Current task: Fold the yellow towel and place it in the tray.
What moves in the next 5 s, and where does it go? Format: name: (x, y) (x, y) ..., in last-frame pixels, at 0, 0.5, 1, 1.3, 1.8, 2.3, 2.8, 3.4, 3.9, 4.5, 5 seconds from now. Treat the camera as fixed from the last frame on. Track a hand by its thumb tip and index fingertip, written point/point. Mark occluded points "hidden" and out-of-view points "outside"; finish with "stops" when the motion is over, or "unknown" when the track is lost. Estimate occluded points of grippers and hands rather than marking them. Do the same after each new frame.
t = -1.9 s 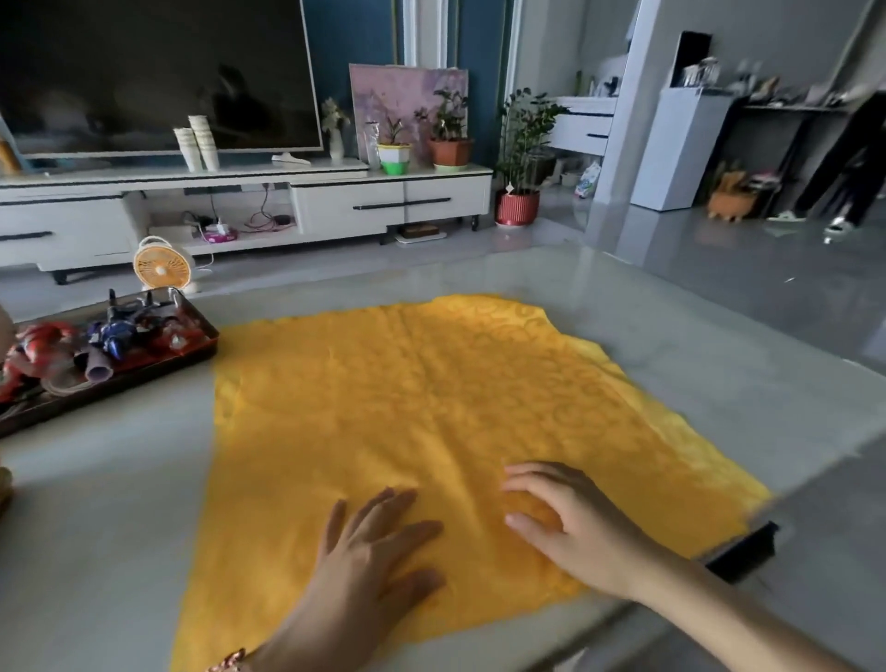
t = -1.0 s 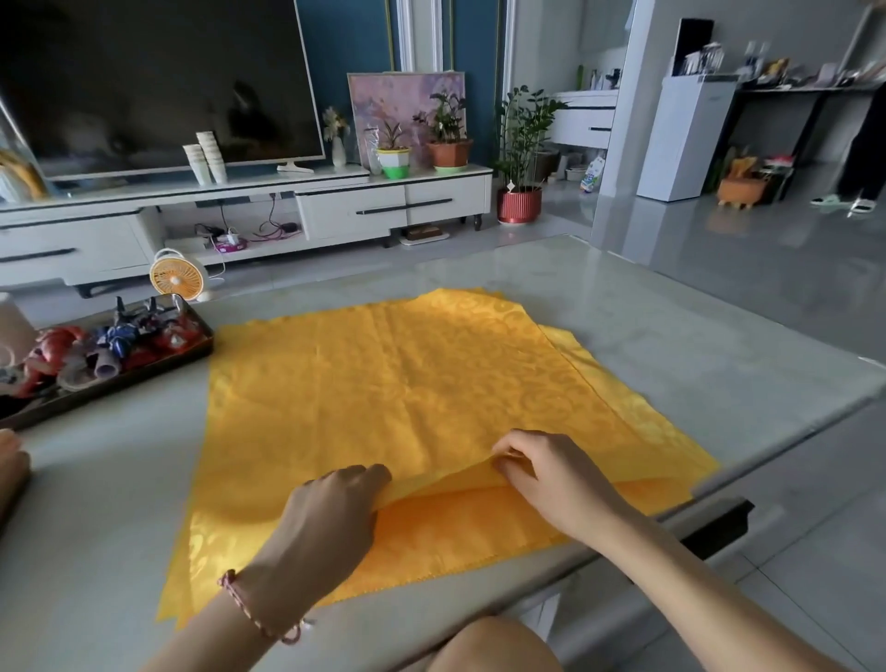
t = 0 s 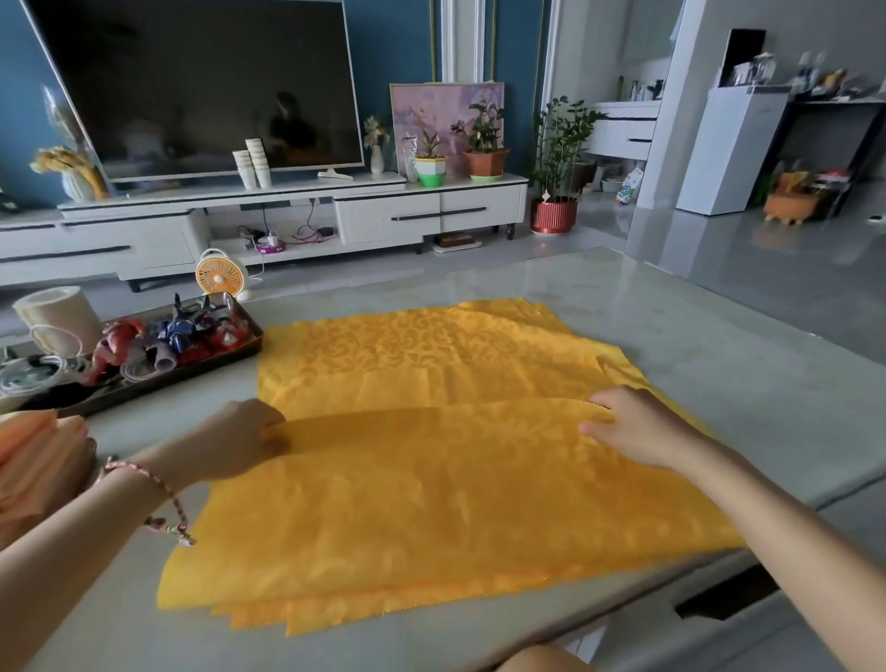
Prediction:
yellow patterned towel: (443, 450) (442, 444) (437, 434) (442, 425) (442, 425) (442, 425) (461, 438) (425, 444) (491, 423) (536, 435) (537, 443)
left hand: (291, 435)/(279, 446) (312, 384)/(307, 384) (314, 370)/(304, 362) (428, 437)/(417, 400) (274, 476)/(247, 454) (254, 476)/(222, 461) (313, 432)/(351, 450) (282, 471)/(289, 461) (462, 357)/(476, 374) (590, 497)/(575, 435) (466, 525)/(491, 505)
right hand: (577, 424)/(579, 413) (545, 372)/(549, 378) (544, 358)/(553, 347) (430, 403)/(433, 384) (461, 448)/(454, 437) (383, 519)/(382, 488) (375, 478)/(376, 485) (550, 466)/(548, 418) (588, 426)/(578, 413) (616, 435)/(624, 412) (639, 445)/(623, 417)

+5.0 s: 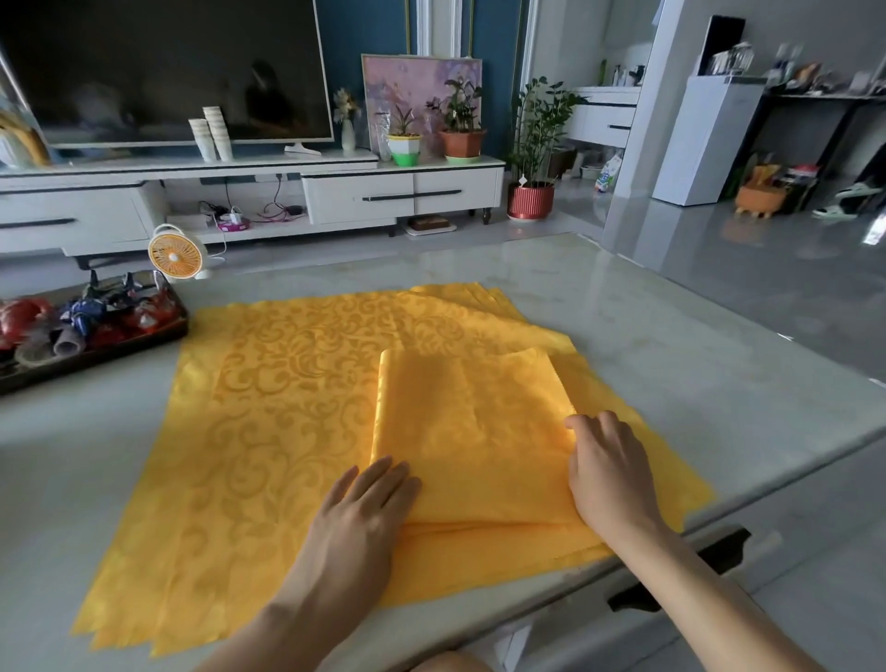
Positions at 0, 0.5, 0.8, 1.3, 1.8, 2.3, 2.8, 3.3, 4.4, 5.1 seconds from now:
yellow patterned towel: (473, 436) (476, 432) (478, 430) (443, 471) (445, 429) (442, 425) (398, 402) (403, 395) (392, 414) (263, 424)
left hand: (376, 530)/(414, 505) (373, 593)/(411, 524) (374, 515)/(427, 472) (338, 542)/(354, 520) (356, 417)/(337, 437) (370, 395)/(343, 400) (345, 363)/(368, 384) (321, 346)/(386, 377) (376, 385)/(389, 370) (254, 414)/(211, 360)
right hand: (578, 440)/(565, 409) (425, 521)/(421, 467) (493, 492)/(452, 468) (519, 486)/(519, 444) (516, 399)/(516, 398) (533, 396)/(555, 386) (401, 356)/(418, 331) (427, 361)/(422, 360) (425, 384)/(430, 378) (335, 418)/(345, 379)

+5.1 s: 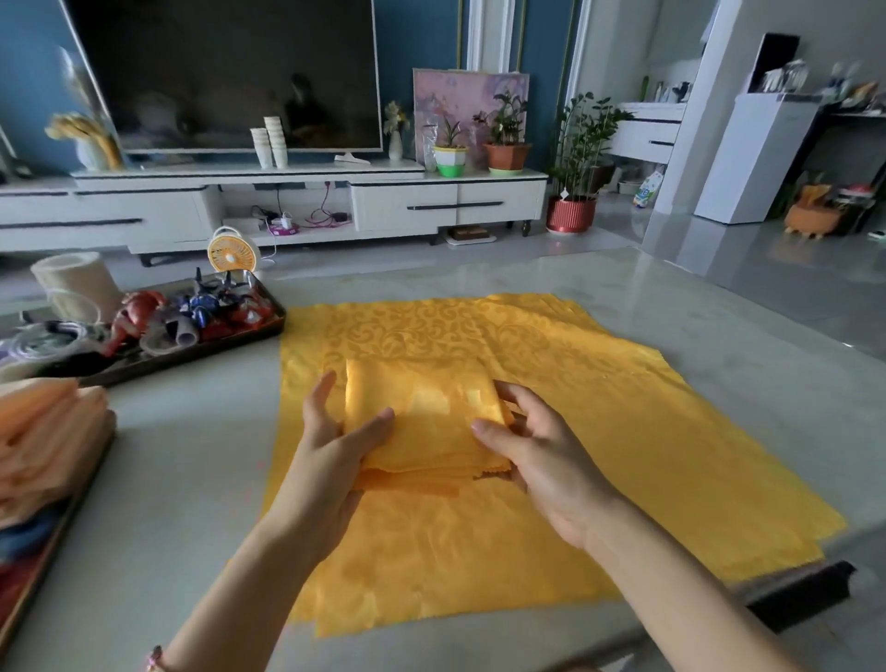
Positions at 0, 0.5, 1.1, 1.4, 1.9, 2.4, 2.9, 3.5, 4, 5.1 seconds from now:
yellow patterned towel: (425, 418) outside outside outside outside stops
yellow patterned towel: (533, 388) (533, 388) (533, 388) (533, 388) (533, 388) (502, 422) (485, 412) (448, 443) (464, 426) (455, 414)
left hand: (394, 409)/(343, 355) outside (4, 464)/outside outside (486, 639)/(481, 528) (462, 565)/(474, 544) (278, 511)/(309, 511) (280, 398)/(286, 403) (394, 373)/(383, 342) (433, 390)/(418, 364)
right hand: (467, 418)/(469, 380) (96, 397)/(116, 366) (245, 480)/(230, 460) (415, 470)/(398, 469) (539, 516)/(526, 506) (512, 610)/(508, 510) (599, 503)/(589, 506) (582, 390)/(603, 397) (559, 351)/(597, 330) (486, 381)/(493, 357)

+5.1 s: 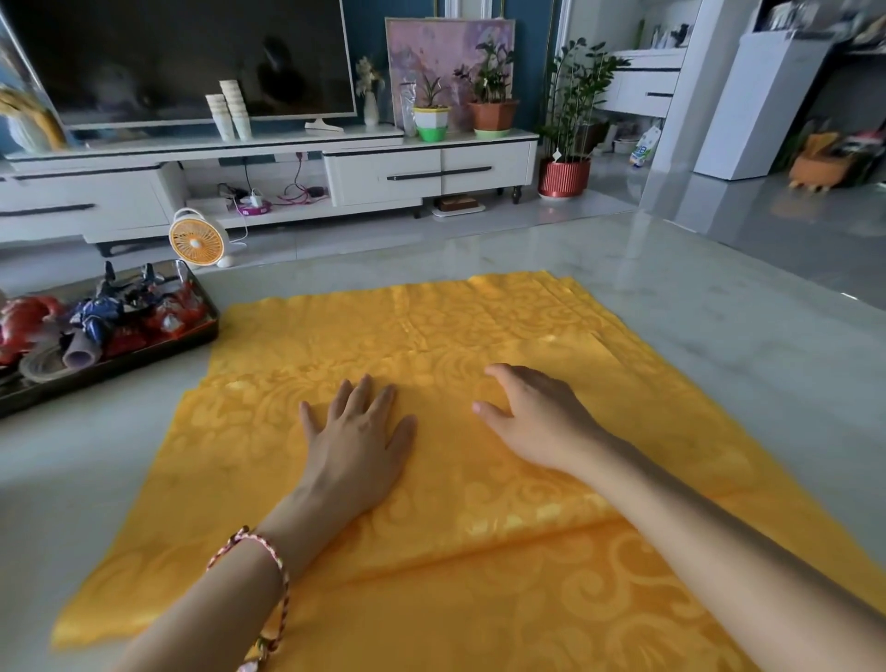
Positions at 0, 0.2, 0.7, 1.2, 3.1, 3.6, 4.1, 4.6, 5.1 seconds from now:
yellow patterned towel: (429, 464) (429, 464) (429, 464) (429, 464) (446, 458) (503, 410) (533, 422) (545, 432) (548, 421)
left hand: (409, 410)/(391, 374) (409, 408)/(391, 372) (411, 486)/(393, 426) (145, 569)/(50, 620) (204, 469)/(224, 459) (608, 467)/(606, 404) (528, 523)/(548, 443) (551, 567)/(519, 462) (485, 499)/(521, 459)
right hand: (475, 395)/(485, 361) (470, 409)/(481, 369) (420, 484)/(408, 435) (411, 493)/(404, 449) (573, 463)/(561, 419) (708, 375)/(667, 403) (665, 440)/(660, 384) (670, 446)/(645, 402) (583, 513)/(555, 460)

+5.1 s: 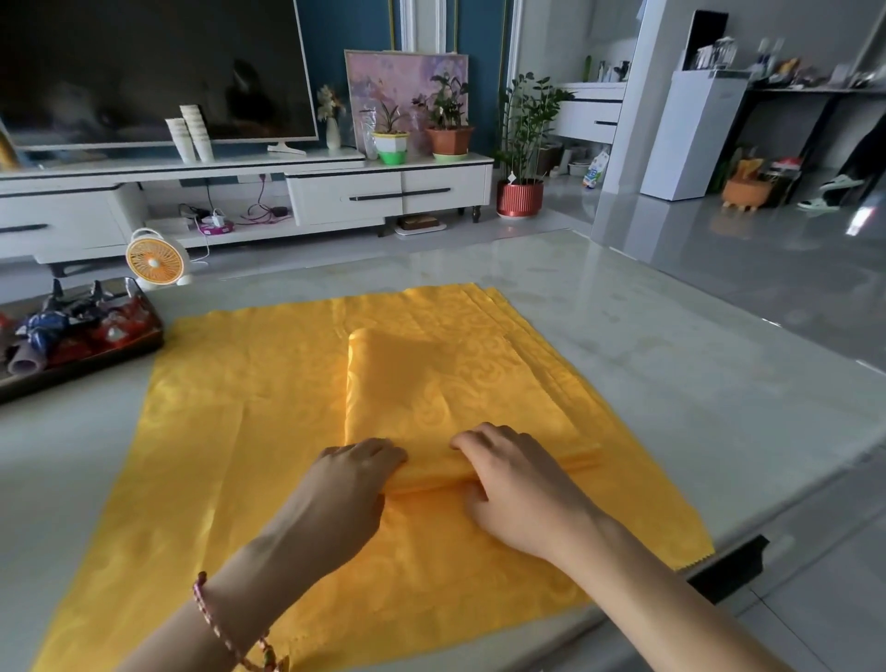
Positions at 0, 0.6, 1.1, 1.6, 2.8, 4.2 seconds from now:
yellow patterned towel: (450, 406) (457, 469) (449, 442) (462, 447) (428, 419) outside
left hand: (385, 469)/(419, 435) (346, 526)/(354, 524) (347, 417)/(327, 446) (374, 404)/(333, 409) (376, 357)/(394, 379) outside
right hand: (462, 474)/(444, 434) (500, 508)/(491, 500) (507, 392)/(513, 383) (400, 414)/(408, 381) (441, 373)/(442, 373) outside

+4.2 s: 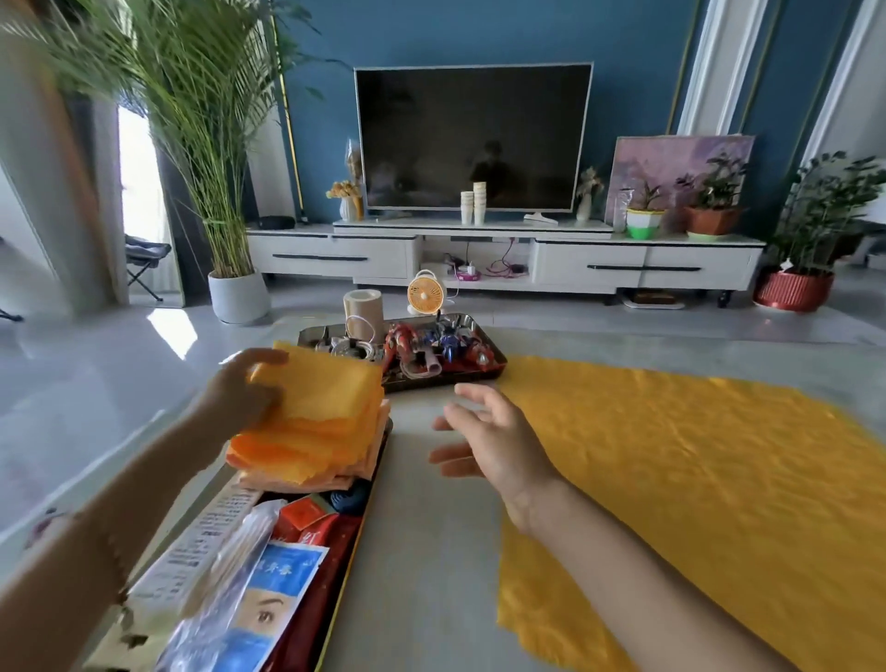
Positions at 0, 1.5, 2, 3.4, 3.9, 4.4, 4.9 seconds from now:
yellow patterned towel: (318, 388) (327, 419) stops
yellow patterned towel: (699, 485) (699, 485) (752, 529) (738, 542) (730, 579) (658, 561) (630, 522)
left hand: (277, 390)/(288, 360) outside/(706, 613) (693, 613)/(687, 605) (631, 644)/(652, 639) (639, 644)/(608, 669) (526, 491)/(515, 497) (522, 420)/(514, 416)
right hand: (445, 405)/(446, 381) outside/(759, 647) (796, 624)/(803, 651) outside outside (865, 578)/(854, 518) (773, 449)/(776, 436)

